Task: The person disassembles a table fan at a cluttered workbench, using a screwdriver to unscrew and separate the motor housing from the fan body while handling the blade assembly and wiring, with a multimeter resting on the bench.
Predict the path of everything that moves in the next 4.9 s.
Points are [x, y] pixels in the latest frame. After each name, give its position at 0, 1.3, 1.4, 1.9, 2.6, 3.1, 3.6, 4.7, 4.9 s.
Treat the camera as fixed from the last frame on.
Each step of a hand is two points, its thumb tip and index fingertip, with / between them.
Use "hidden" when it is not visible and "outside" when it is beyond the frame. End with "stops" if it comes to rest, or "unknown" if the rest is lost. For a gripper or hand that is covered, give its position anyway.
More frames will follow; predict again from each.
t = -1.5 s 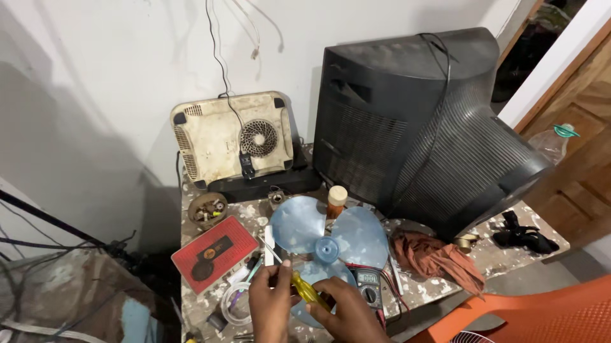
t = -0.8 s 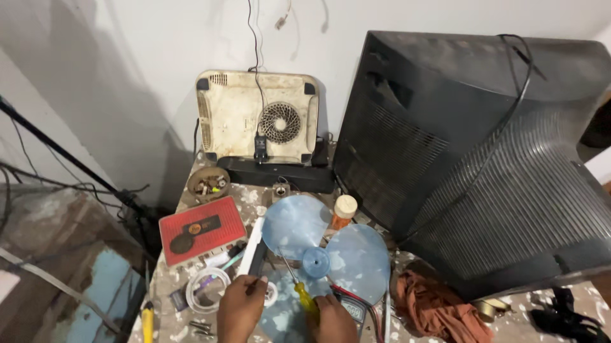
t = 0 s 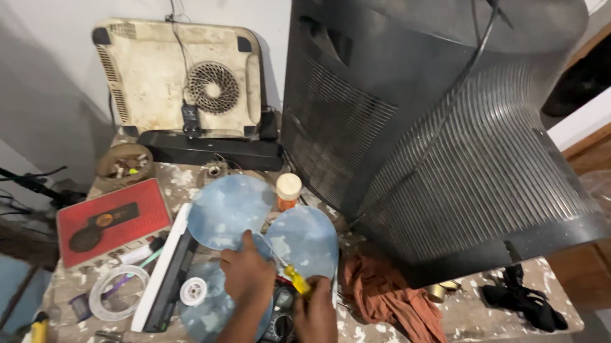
yellow-handled screwdriver: [291, 273] [305, 258] [297, 254] [291, 259] [298, 265] stops
blue three-blade fan propeller: [253, 248] [189, 218] [200, 219] [217, 232] [217, 231] [229, 228] stops
white plastic ring: [119, 292] [119, 292] [119, 292] [119, 292] [119, 292] [119, 292] [119, 292] [119, 292] [100, 293]
left hand: [272, 263]/[246, 230] [223, 214]/[172, 211] [234, 219]/[185, 215] [244, 232]/[197, 226] [186, 278]/[166, 276] [126, 320]/[112, 323] outside [104, 331]/[99, 311] [98, 316]/[104, 313]
right hand: [301, 295]/[312, 280] [315, 278]/[326, 260] [308, 270]/[316, 255] [313, 278]/[310, 257] [253, 269]/[260, 261] [269, 261]/[276, 253] [203, 320]/[204, 304] [171, 331]/[171, 320] [182, 321]/[183, 315]

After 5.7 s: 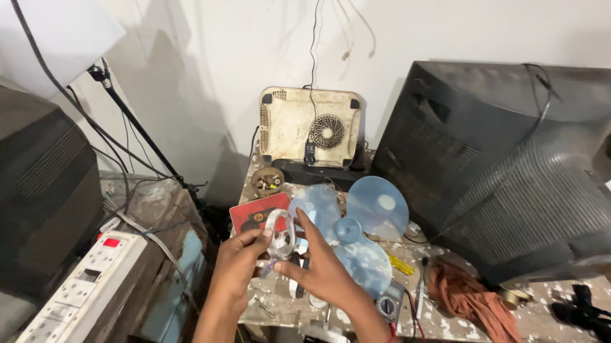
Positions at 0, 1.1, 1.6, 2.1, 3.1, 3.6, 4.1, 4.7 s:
white plastic ring: [280, 232] [250, 262] [264, 269] stops
left hand: [269, 234]/[277, 239] [250, 285]/[252, 273] [315, 264]/[311, 251] [446, 335]/[440, 316] outside outside outside outside
right hand: [274, 267]/[301, 209] [331, 289]/[335, 273] [365, 298]/[368, 288] outside/[442, 338] outside outside outside outside

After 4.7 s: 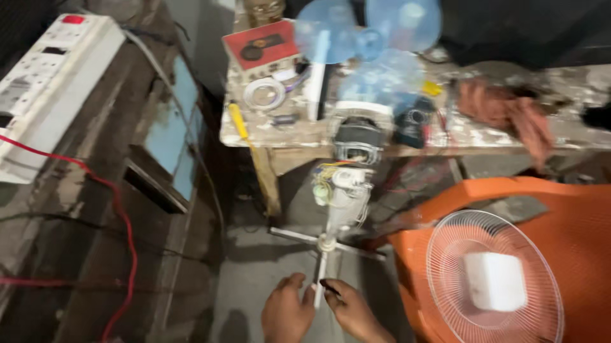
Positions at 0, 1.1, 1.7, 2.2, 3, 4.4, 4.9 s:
white fan body with exposed motor: [358, 145] [358, 145] [358, 145] [358, 145] [358, 145] [368, 132] [368, 129]
long metal screw: hidden hidden [283, 200] [290, 204] [389, 199] [385, 154] [386, 155]
left hand: [311, 287]/[302, 275] [280, 222]/[275, 220] [280, 204]/[280, 197] [277, 200]/[279, 200] [338, 190]/[323, 177] [367, 154]/[360, 121] [367, 154]/[363, 121]
right hand: [327, 297]/[322, 285] [292, 215]/[294, 211] [291, 204]/[288, 201] [297, 213]/[296, 204] [390, 218]/[399, 205] [388, 164]/[394, 153] [388, 162]/[395, 154]

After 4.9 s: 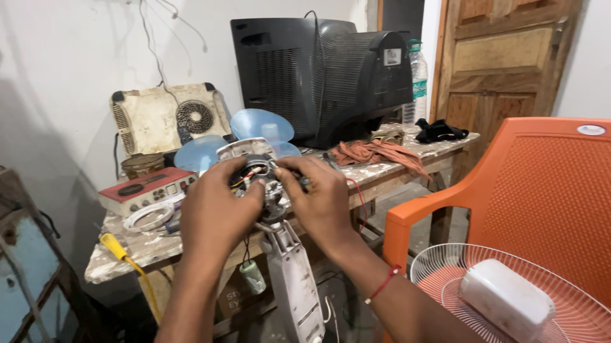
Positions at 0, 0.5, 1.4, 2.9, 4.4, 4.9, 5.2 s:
yellow-handled screwdriver: [310, 161] [310, 161] [310, 161] [310, 161] [342, 152] [342, 200] [343, 203]
white fan body with exposed motor: [256, 176] [254, 177] [257, 175] [255, 188] [261, 183] [265, 183] [266, 184]
left hand: [258, 181]/[241, 159] [258, 184]/[242, 162] [265, 184]/[246, 159] [267, 175]/[267, 171] [274, 167]/[277, 164] [276, 162]/[280, 160] [270, 161]/[284, 152]
right hand: [279, 171]/[281, 162] [278, 174]/[286, 165] [282, 179]/[291, 173] [323, 149]/[317, 144] [379, 162]/[370, 159] [381, 217]/[367, 208] [380, 221]/[372, 211]

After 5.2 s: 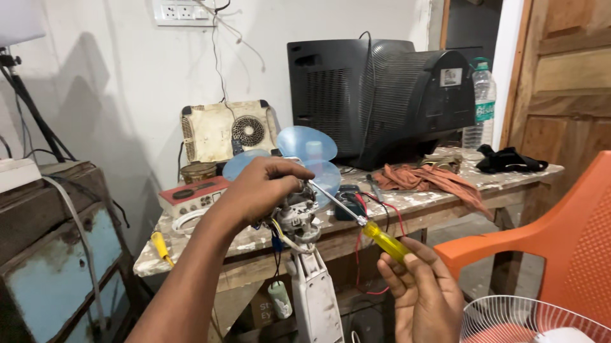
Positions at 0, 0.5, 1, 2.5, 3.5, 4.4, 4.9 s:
yellow-handled screwdriver: [374, 232] [383, 244] [382, 248] [376, 243] [357, 200] [365, 188] [374, 239]
white fan body with exposed motor: [294, 205] [291, 198] [291, 196] [291, 194] [288, 192] [302, 194] [296, 195]
left hand: [298, 183]/[314, 175] [298, 211]/[286, 184] [304, 213]/[291, 185] [305, 212]/[290, 183] [309, 210]/[291, 192] [293, 175]/[275, 188] [283, 190]/[269, 185]
right hand: [415, 259]/[408, 245] [414, 276]/[419, 261] [408, 283]/[427, 267] [402, 280]/[416, 258] [370, 225]/[386, 193] [381, 212]/[391, 196] [389, 253]/[402, 251]

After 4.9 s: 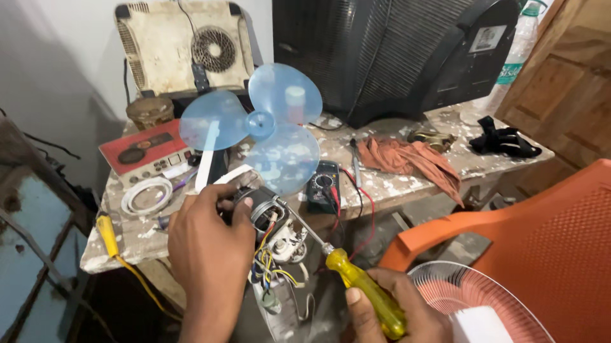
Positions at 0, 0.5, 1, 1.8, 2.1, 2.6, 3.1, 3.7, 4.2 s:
yellow-handled screwdriver: [341, 262] [344, 274] [331, 276] [325, 275] [331, 276] [327, 270] [326, 273] [325, 282] [325, 280]
white fan body with exposed motor: [262, 212] [253, 214] [253, 210] [248, 211] stops
left hand: [245, 206]/[230, 195] [261, 206]/[237, 198] [244, 215]/[240, 204] [234, 216]/[231, 204] [232, 220]/[229, 206] [231, 218]/[228, 205] [229, 221]/[226, 207] [233, 218]/[232, 207] [235, 218]/[232, 206]
right hand: [353, 286]/[366, 277] [360, 292]/[352, 292] [337, 301]/[342, 287] [337, 273]/[324, 308] [345, 266]/[327, 303] [340, 265]/[327, 276] [332, 273]/[326, 279] [336, 269]/[315, 291] [332, 270]/[305, 288]

